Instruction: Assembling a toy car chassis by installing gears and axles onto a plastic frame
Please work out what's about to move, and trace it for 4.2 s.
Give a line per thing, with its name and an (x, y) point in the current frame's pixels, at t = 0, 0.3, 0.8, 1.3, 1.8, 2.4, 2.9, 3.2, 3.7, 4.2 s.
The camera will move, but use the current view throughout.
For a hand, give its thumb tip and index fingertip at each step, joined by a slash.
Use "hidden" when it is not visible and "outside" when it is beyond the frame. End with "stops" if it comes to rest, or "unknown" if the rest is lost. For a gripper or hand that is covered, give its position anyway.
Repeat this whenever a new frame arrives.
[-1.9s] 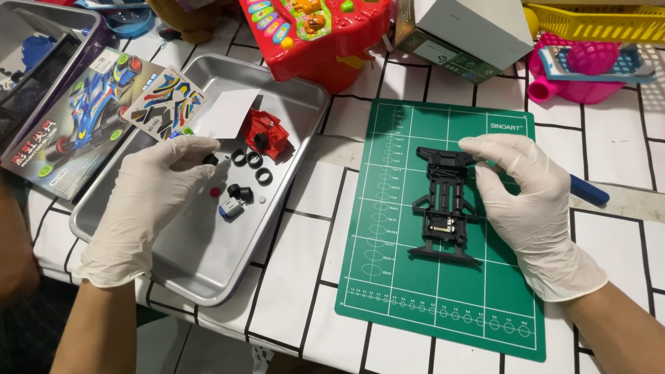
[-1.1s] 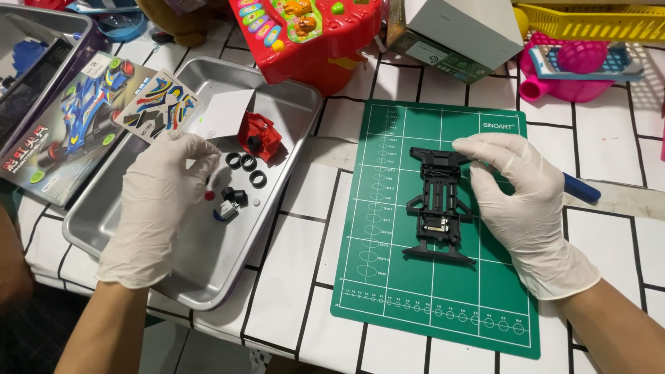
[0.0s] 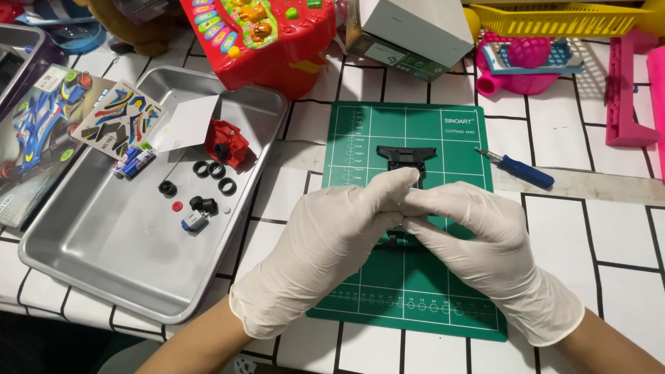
black plastic car chassis: (403, 185) (403, 185) (403, 185) (403, 185) (403, 185) (390, 195) stops
left hand: (404, 216)/(407, 175) (407, 215)/(420, 171) (401, 216)/(410, 170) (404, 217)/(411, 175) (395, 228)/(387, 157) (397, 262)/(390, 165) (397, 259)/(378, 156) stops
right hand: (403, 224)/(412, 197) (412, 216)/(411, 195) (412, 217)/(410, 177) (406, 212)/(400, 186) (408, 211)/(397, 168) (405, 208)/(386, 169) (405, 206)/(386, 164) (407, 205)/(386, 163) (408, 204)/(393, 162) (409, 200)/(388, 162)

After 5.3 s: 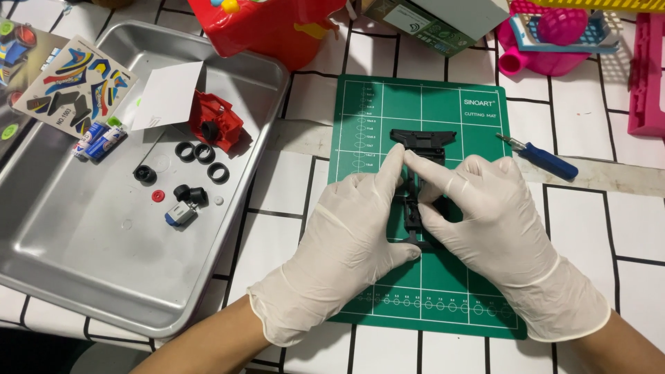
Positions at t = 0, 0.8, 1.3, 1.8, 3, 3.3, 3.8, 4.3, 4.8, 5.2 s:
right hand: (428, 198)/(407, 154) (423, 203)/(406, 149) (423, 207)/(408, 146) (426, 208)/(406, 157) (446, 199)/(420, 149) (454, 193)/(429, 140) (448, 197)/(422, 147) (448, 195)/(422, 147) (456, 186)/(437, 141) (481, 164)/(457, 130)

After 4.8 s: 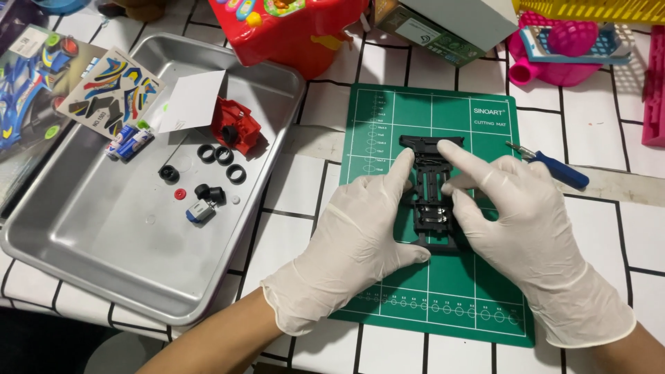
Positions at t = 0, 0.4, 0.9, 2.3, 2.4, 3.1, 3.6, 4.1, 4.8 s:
red car body shell: (236, 125) (236, 125) (236, 125) (139, 90) (137, 94) (85, 117) (96, 189) hidden hidden
white-backed sticker sheet with black and blue decals: (191, 101) (191, 101) (191, 101) (167, 82) (165, 80) (110, 84) (90, 109) (118, 120) (118, 76)
left hand: (427, 262)/(407, 150) (425, 249)/(405, 151) (205, 143)/(240, 106) (157, 104)/(142, 67) (135, 107)/(138, 65) (86, 120)/(59, 70) (75, 176)/(95, 146) (141, 136)/(154, 155) (146, 115)/(140, 114)
right hand: (464, 190)/(445, 146) (488, 170)/(465, 136) (487, 174)/(466, 146) (483, 175)/(465, 150) (484, 175)/(466, 149) (480, 174)/(464, 154) (482, 175)/(464, 158) (481, 177)/(464, 160) (500, 167)/(479, 155)

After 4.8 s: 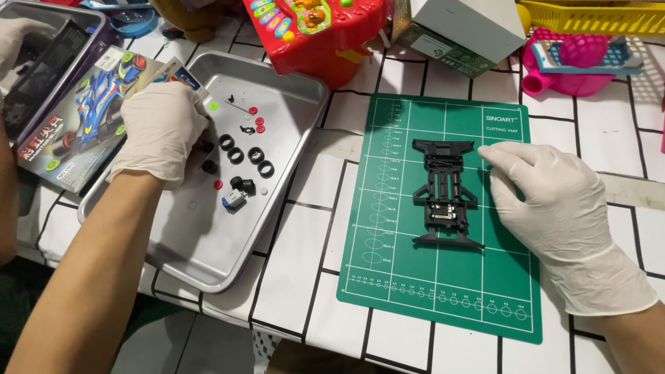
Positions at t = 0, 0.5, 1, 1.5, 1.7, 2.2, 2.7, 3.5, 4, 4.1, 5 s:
tiny black plastic part: (231, 99) (231, 99) (287, 128) (369, 172) (414, 196) hidden hidden hidden hidden hidden hidden
left hand: (193, 117)/(188, 116) (209, 104)/(210, 100) (221, 96)/(235, 97) (317, 148)/(330, 111) (401, 197)/(425, 151) (427, 193)/(457, 125) (435, 200)/(442, 131) (420, 173)/(423, 136) (429, 185)/(429, 147) (429, 186)/(430, 148) (429, 184)/(433, 151)
right hand: (505, 164)/(484, 151) (500, 165)/(480, 152) (500, 165)/(482, 152) (489, 173)/(475, 153) (465, 192)/(456, 169) (456, 198)/(456, 186) (449, 200)/(444, 193) (464, 171)/(457, 138) (460, 150)/(444, 129) (461, 149)/(441, 131) (448, 148)/(435, 138)

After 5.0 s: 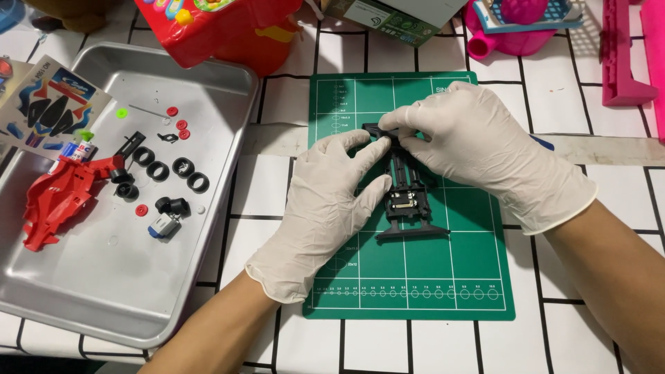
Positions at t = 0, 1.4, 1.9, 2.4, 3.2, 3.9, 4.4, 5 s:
flat black plastic gear cover: (131, 144) (131, 144) (131, 144) (131, 144) (131, 144) (133, 144) (135, 144) (210, 139)
left hand: (387, 179)/(386, 140) (384, 182)/(383, 138) (387, 184)/(386, 140) (388, 182)/(387, 140) (392, 176)/(387, 135) (114, 127)/(110, 92) (121, 142)/(127, 136) (208, 129)/(203, 107)
right hand: (402, 133)/(386, 124) (394, 131)/(378, 129) (399, 135)/(380, 132) (408, 152)/(386, 117) (414, 144)/(390, 110) (424, 138)/(400, 108) (427, 144)/(404, 109) (411, 135)/(386, 129)

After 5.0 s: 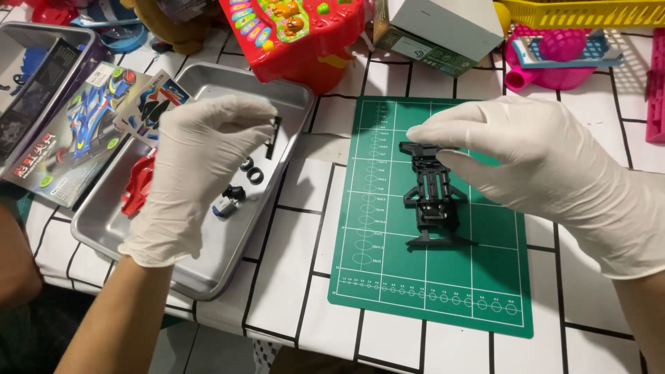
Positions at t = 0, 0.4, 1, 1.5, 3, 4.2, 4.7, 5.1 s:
flat black plastic gear cover: (273, 137) (377, 195) (413, 163) (424, 140) (431, 153) stops
left hand: (274, 129)/(273, 112) (378, 184)/(381, 163) (423, 161)/(428, 140) (424, 153)/(430, 129) (421, 189)/(418, 144) (421, 188)/(420, 149) stops
right hand: (438, 147)/(415, 138) (415, 159)/(392, 165) (429, 145)/(421, 142) (444, 127)/(431, 125) (450, 164)/(437, 152) (448, 163)/(438, 158) stops

